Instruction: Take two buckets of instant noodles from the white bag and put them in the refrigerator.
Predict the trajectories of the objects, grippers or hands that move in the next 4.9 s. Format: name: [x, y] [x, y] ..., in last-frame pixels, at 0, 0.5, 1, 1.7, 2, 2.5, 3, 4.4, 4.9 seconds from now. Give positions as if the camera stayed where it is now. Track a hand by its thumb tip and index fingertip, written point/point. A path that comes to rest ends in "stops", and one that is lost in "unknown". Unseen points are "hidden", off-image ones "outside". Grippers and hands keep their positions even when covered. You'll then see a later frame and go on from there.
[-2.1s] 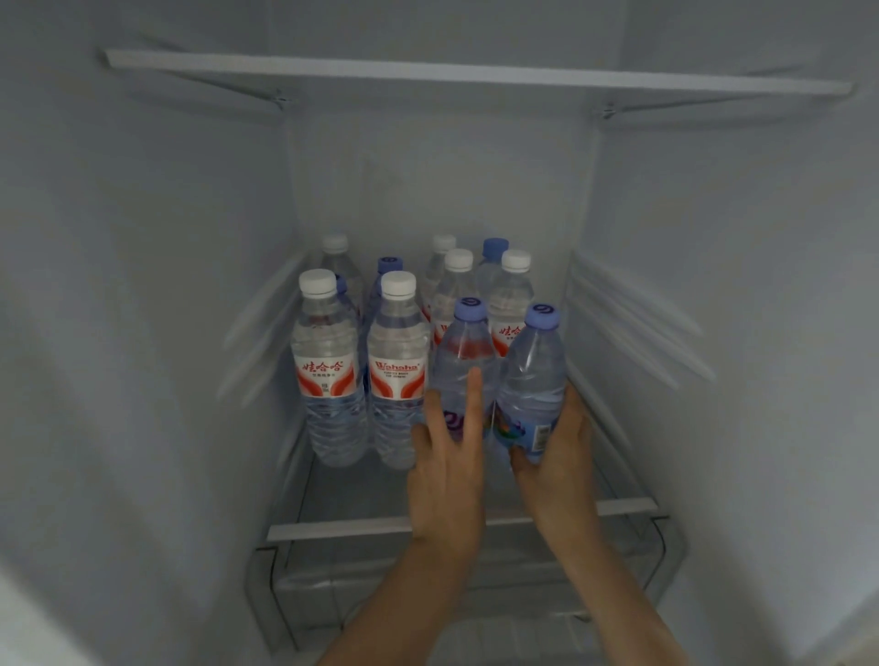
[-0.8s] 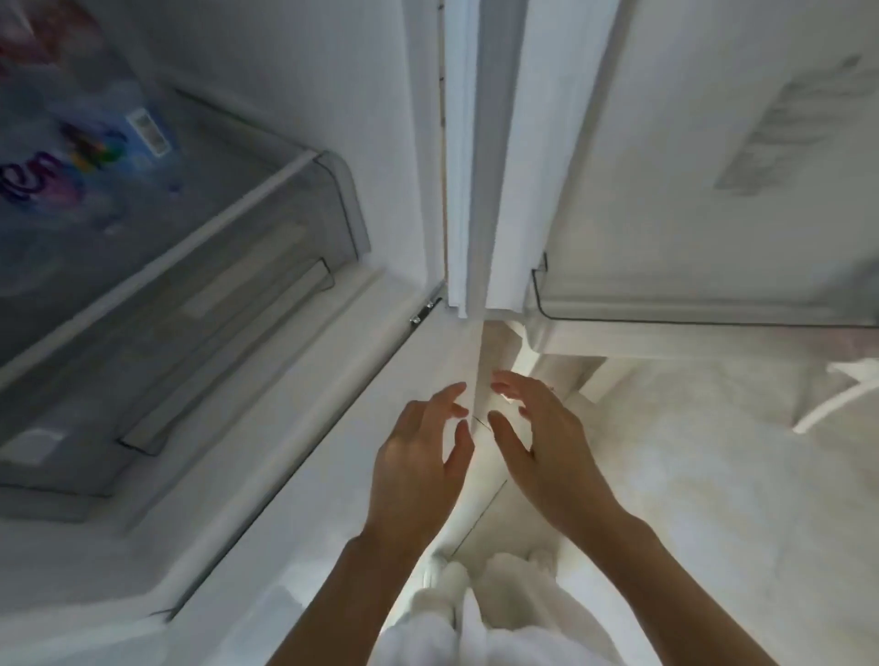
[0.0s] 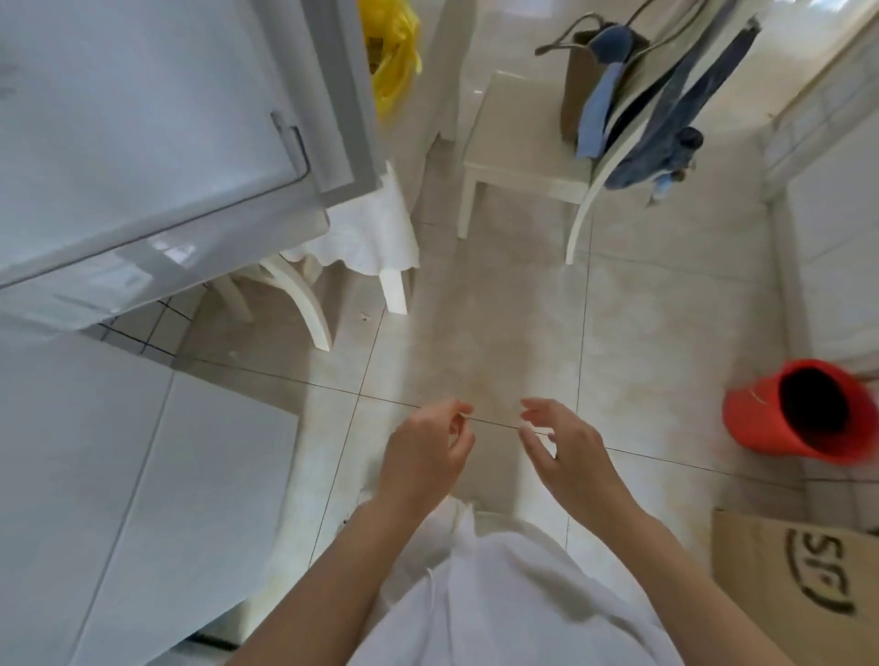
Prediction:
left hand: [467, 422]/[473, 410] [481, 255]/[486, 252] [462, 127]/[465, 125] [407, 24]/[402, 27] [339, 2]/[333, 3] outside outside outside outside
right hand: [523, 430]/[520, 404] [550, 253]/[549, 242] [511, 111]/[505, 104] outside outside outside outside outside outside

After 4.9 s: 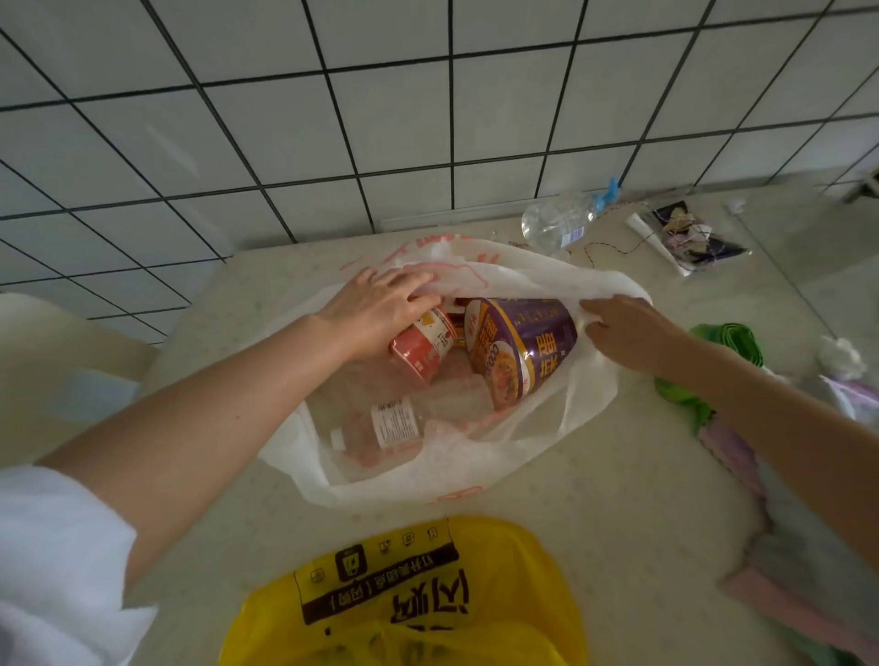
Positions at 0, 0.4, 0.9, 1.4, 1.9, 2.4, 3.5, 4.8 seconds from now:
red instant noodle cup: [423, 343] [423, 343] [423, 343] [428, 342] [386, 369] [241, 594] hidden hidden
purple instant noodle bucket: [521, 346] [521, 346] [521, 346] [506, 335] [494, 346] [445, 451] outside outside
left hand: [402, 327]/[439, 286] [398, 350]/[441, 294] [392, 337]/[441, 283] [397, 347]/[444, 287] [415, 414]/[369, 323] [264, 606]/[155, 511] unknown
right hand: [595, 320]/[579, 305] [570, 310]/[595, 275] [585, 353]/[551, 305] [477, 335]/[564, 301] [483, 408]/[541, 319] [423, 630]/[495, 438] unknown

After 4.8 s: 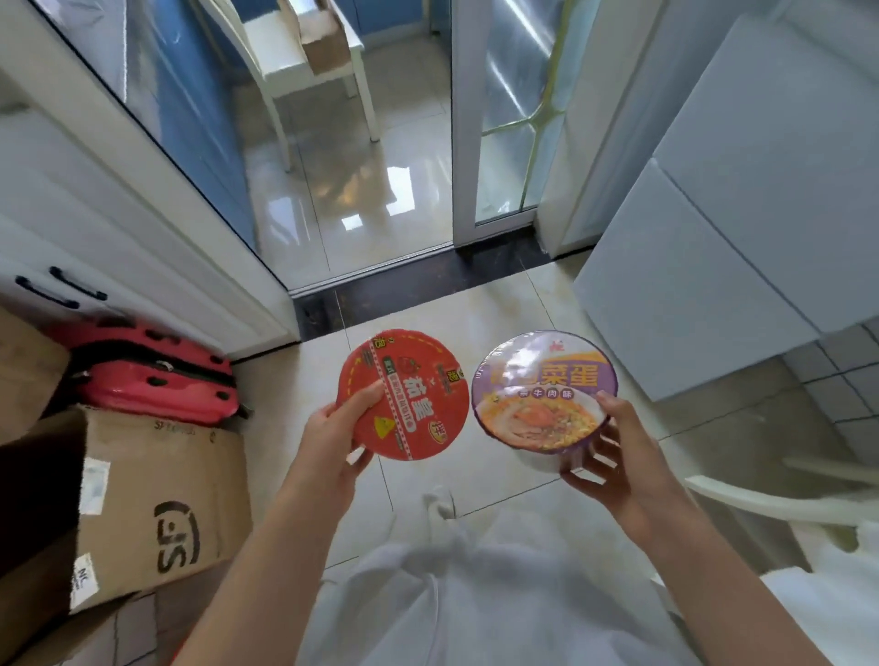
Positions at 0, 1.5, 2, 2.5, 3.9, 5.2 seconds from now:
red instant noodle cup: [402, 395] outside outside hidden hidden hidden
purple instant noodle bucket: [545, 398] outside outside hidden hidden hidden
left hand: [382, 383]/[371, 391] outside outside unknown
right hand: [595, 404]/[573, 414] outside outside unknown

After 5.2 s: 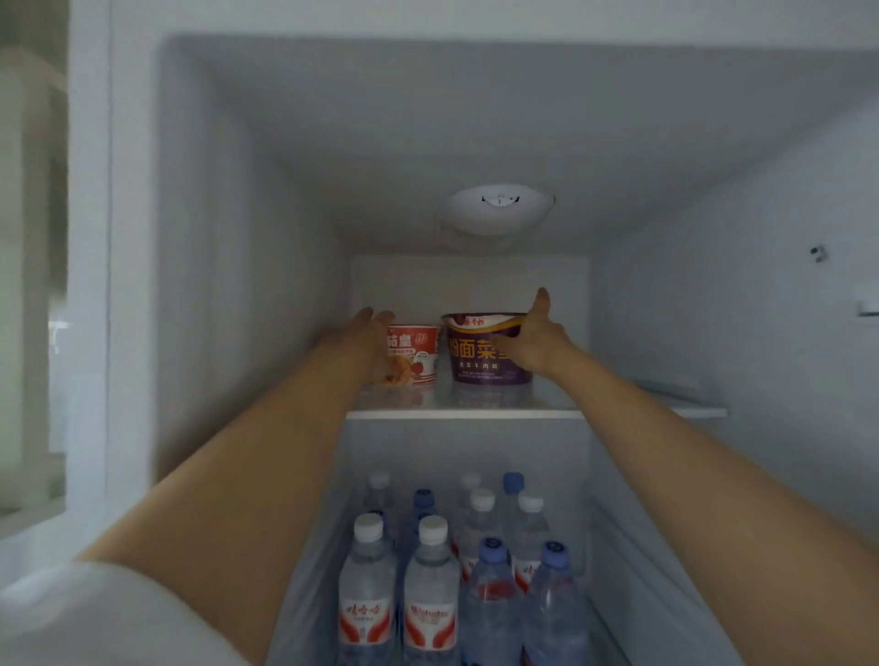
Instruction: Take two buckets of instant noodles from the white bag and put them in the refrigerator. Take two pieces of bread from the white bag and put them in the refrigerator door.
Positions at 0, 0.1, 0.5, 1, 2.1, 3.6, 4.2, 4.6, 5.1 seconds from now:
red instant noodle cup: [405, 354] [405, 354] [366, 361] [366, 361] hidden hidden hidden hidden hidden
left hand: [400, 376]/[388, 314] [397, 369]/[381, 303] [438, 358]/[446, 341] outside unknown
right hand: [491, 339]/[543, 288] [500, 335]/[538, 306] [526, 376]/[538, 345] outside unknown

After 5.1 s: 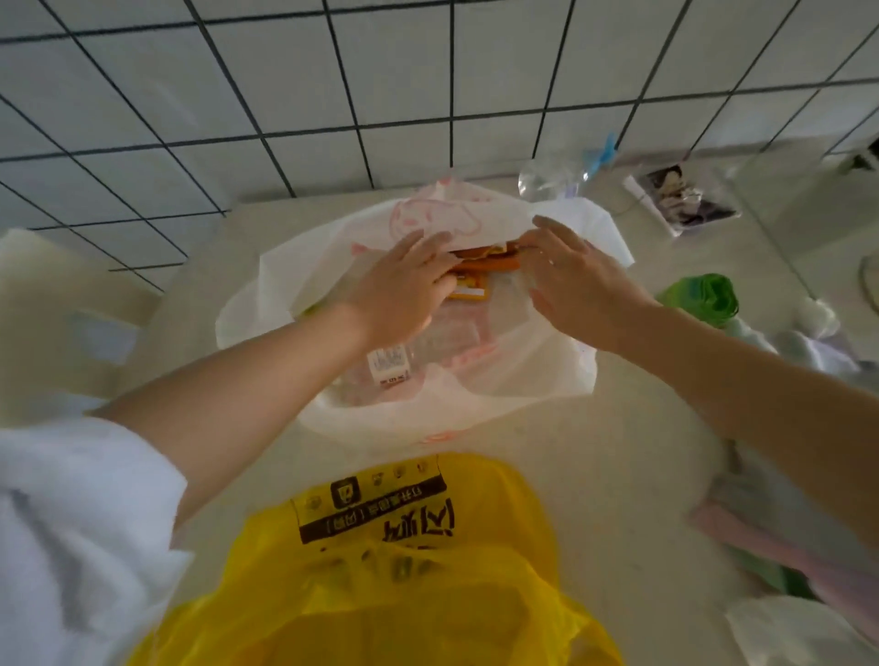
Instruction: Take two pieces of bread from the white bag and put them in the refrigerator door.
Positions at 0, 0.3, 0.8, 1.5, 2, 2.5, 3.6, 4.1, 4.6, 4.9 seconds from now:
round bread in clear wrapper: hidden hidden hidden hidden hidden hidden [449, 219] [442, 219] [405, 226] [327, 332]
round bread in clear wrapper: [539, 271] [539, 271] [539, 271] [539, 271] [539, 271] [539, 271] [539, 271] [539, 271] [515, 243] [477, 311]
white plastic bag: [433, 316] [454, 315] [474, 302] [457, 307] [436, 307] [438, 284] [461, 285] [462, 292] [449, 269] [449, 269]
left hand: [427, 298]/[444, 284] [433, 243]/[469, 218] [472, 205]/[492, 172] [377, 242]/[421, 226] [285, 311]/[327, 269] [290, 264]/[319, 228] [445, 213]/[479, 184] [463, 196]/[468, 188] [431, 265]/[400, 200] [374, 347]/[299, 318]
right hand: [541, 291]/[527, 264] [553, 297]/[520, 234] [576, 284]/[571, 195] [557, 278]/[555, 243] [548, 339]/[522, 261] [556, 263]/[547, 220] [548, 254]/[539, 219] [542, 265]/[518, 219] [517, 248]/[535, 235] [484, 321]/[485, 316]

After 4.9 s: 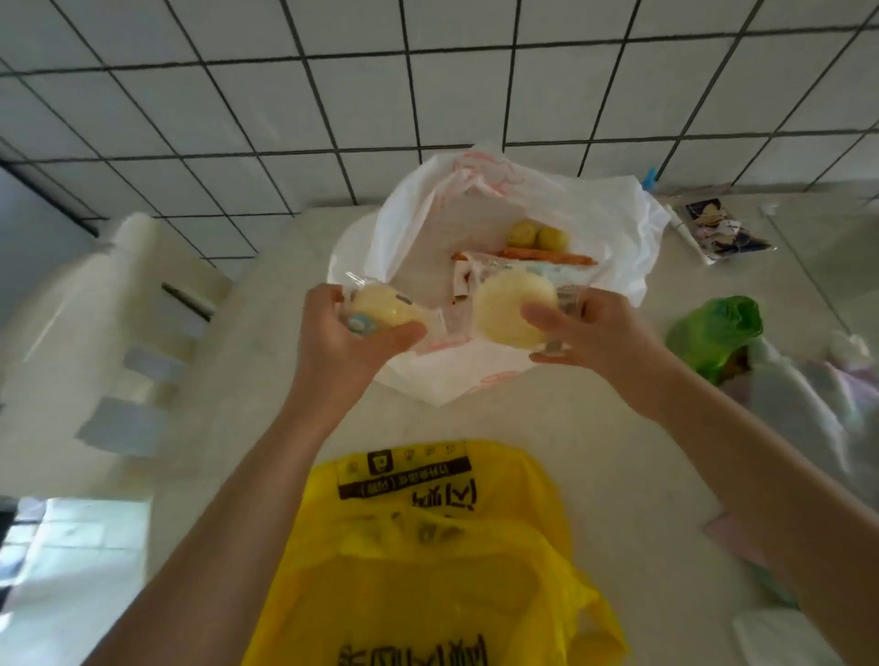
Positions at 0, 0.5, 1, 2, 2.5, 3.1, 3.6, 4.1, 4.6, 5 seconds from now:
round bread in clear wrapper: [385, 313] outside outside hidden outside outside hidden hidden hidden hidden
round bread in clear wrapper: [514, 306] outside outside outside outside outside hidden hidden hidden hidden
left hand: [423, 328]/[363, 299] outside outside unknown
right hand: [520, 310]/[521, 310] outside/[298, 647] outside unknown

